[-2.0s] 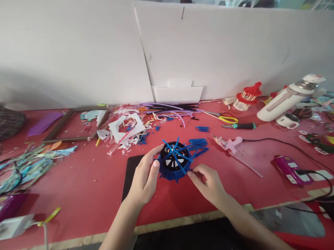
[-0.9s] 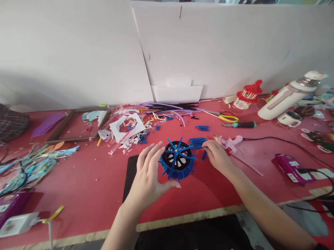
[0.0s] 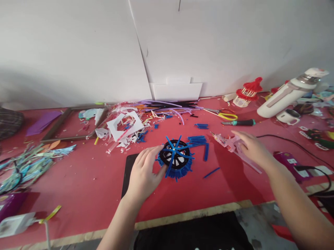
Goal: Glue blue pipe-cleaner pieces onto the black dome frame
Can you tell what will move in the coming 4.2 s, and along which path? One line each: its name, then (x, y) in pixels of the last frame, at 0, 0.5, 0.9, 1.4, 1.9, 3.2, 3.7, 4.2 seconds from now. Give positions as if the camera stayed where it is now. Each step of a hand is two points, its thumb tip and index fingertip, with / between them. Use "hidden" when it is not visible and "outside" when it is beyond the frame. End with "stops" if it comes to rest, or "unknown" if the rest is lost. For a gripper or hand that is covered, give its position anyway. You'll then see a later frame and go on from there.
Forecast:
pink hot glue gun: (229, 142) (232, 148) (213, 168) (212, 166) (213, 164) (221, 176) stops
left hand: (163, 161)/(164, 148) (172, 170)/(167, 158) (172, 169)/(171, 158) (171, 170)/(166, 158) (172, 171)/(165, 157) (170, 171)/(162, 157) stops
right hand: (241, 142)/(232, 134) (228, 152)/(224, 149) (210, 166)/(208, 169) (209, 167)/(211, 172) (209, 166)/(211, 170) (221, 174)/(223, 178) (221, 174)/(226, 180) (223, 174)/(226, 180)

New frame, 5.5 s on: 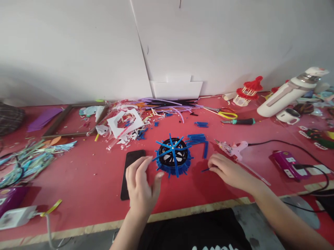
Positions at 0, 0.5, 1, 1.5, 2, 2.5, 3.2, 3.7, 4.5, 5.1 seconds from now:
blue pipe-cleaner piece: (207, 169) (192, 168) (207, 179) (204, 187) (197, 183) (193, 195) (184, 156) stops
left hand: (159, 170)/(154, 158) (182, 167)/(187, 169) (182, 174)/(190, 178) (183, 177)/(187, 180) (176, 179)/(183, 185) (171, 181)/(180, 193) (166, 160)/(162, 148) (168, 158)/(166, 148) (169, 155)/(168, 152) (170, 155)/(170, 148)
right hand: (211, 166)/(212, 171) (198, 169)/(197, 170) (191, 183)/(192, 180) (201, 198)/(204, 193) (207, 189)/(211, 184) (208, 196)/(205, 196) (196, 166)/(193, 168) (197, 164)/(195, 167) (195, 161)/(193, 165) (193, 168)/(192, 164)

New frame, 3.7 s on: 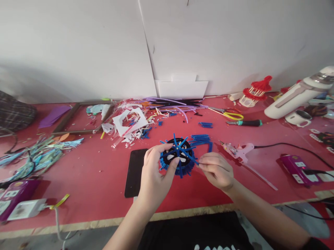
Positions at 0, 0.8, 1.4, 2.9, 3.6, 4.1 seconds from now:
left hand: (173, 158)/(171, 148) (174, 155)/(173, 151) (174, 155)/(175, 148) (176, 156)/(177, 153) stops
right hand: (201, 165)/(199, 169) (199, 162)/(198, 166) (197, 169)/(196, 165) (185, 154)/(186, 156) (186, 156)/(185, 155) (200, 162)/(195, 160)

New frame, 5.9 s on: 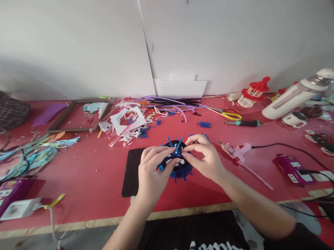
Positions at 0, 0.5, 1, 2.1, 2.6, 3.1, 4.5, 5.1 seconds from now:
pink hot glue gun: (236, 151) (236, 151) (236, 151) (219, 166) (211, 165) (211, 164) (216, 172) (218, 173)
blue pipe-cleaner piece: (183, 156) (183, 156) (187, 158) (185, 150) (183, 143) stops
left hand: (178, 157)/(175, 149) (175, 155)/(176, 150) (168, 175)/(159, 139) (172, 163)/(161, 148) (171, 163)/(162, 150) (171, 162)/(163, 152) (168, 164)/(161, 151) (167, 163)/(161, 150)
right hand: (184, 153)/(183, 153) (178, 152)/(181, 151) (244, 146)/(234, 132) (214, 164)/(212, 162) (211, 163)/(209, 165) (212, 162)/(213, 168) (218, 169)/(225, 175) (218, 169)/(218, 170)

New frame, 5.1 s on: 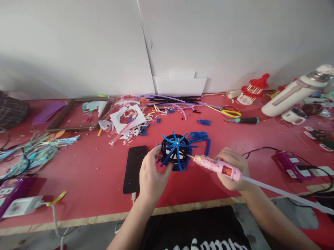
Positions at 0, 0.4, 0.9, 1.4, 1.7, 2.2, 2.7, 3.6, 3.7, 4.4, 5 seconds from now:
pink hot glue gun: (217, 167) (221, 166) (234, 142) (238, 142) stops
blue pipe-cleaner piece: (208, 147) (208, 147) (208, 147) (205, 152) (204, 147) hidden (208, 176) (191, 185) (192, 184) (190, 146) (189, 148)
left hand: (167, 161)/(160, 148) (167, 161)/(160, 148) (168, 162)/(160, 148) (162, 169)/(152, 147) (151, 169)/(147, 156) (187, 164)/(195, 163) (186, 172)/(187, 178) (176, 173)/(177, 184) (175, 173)/(177, 184) (169, 158)/(167, 147) (181, 153)/(171, 133)
right hand: (217, 166)/(218, 166) (221, 164)/(221, 162) (244, 143)/(234, 135) (211, 149)/(206, 150) (211, 142)/(205, 141) (201, 166)/(195, 166) (195, 184)/(193, 177) (200, 199)/(202, 192) (200, 199)/(204, 192) (201, 157)/(198, 157) (195, 160)/(193, 159)

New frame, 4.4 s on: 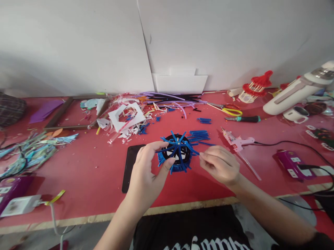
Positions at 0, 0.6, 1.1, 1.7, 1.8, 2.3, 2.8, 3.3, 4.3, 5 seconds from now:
left hand: (168, 157)/(166, 147) (181, 152)/(170, 132) (179, 154)/(168, 130) (181, 148)/(171, 131) (181, 148)/(172, 131) (181, 147)/(174, 134) (180, 146)/(176, 135) (180, 146)/(178, 136) (180, 145)/(177, 134) (180, 143)/(176, 134)
right hand: (201, 157)/(198, 157) (194, 159)/(193, 159) (195, 158)/(193, 157) (194, 160)/(192, 159) (193, 160)/(192, 159) (193, 160)/(191, 159) (193, 160)/(191, 158) (194, 158)/(191, 156) stops

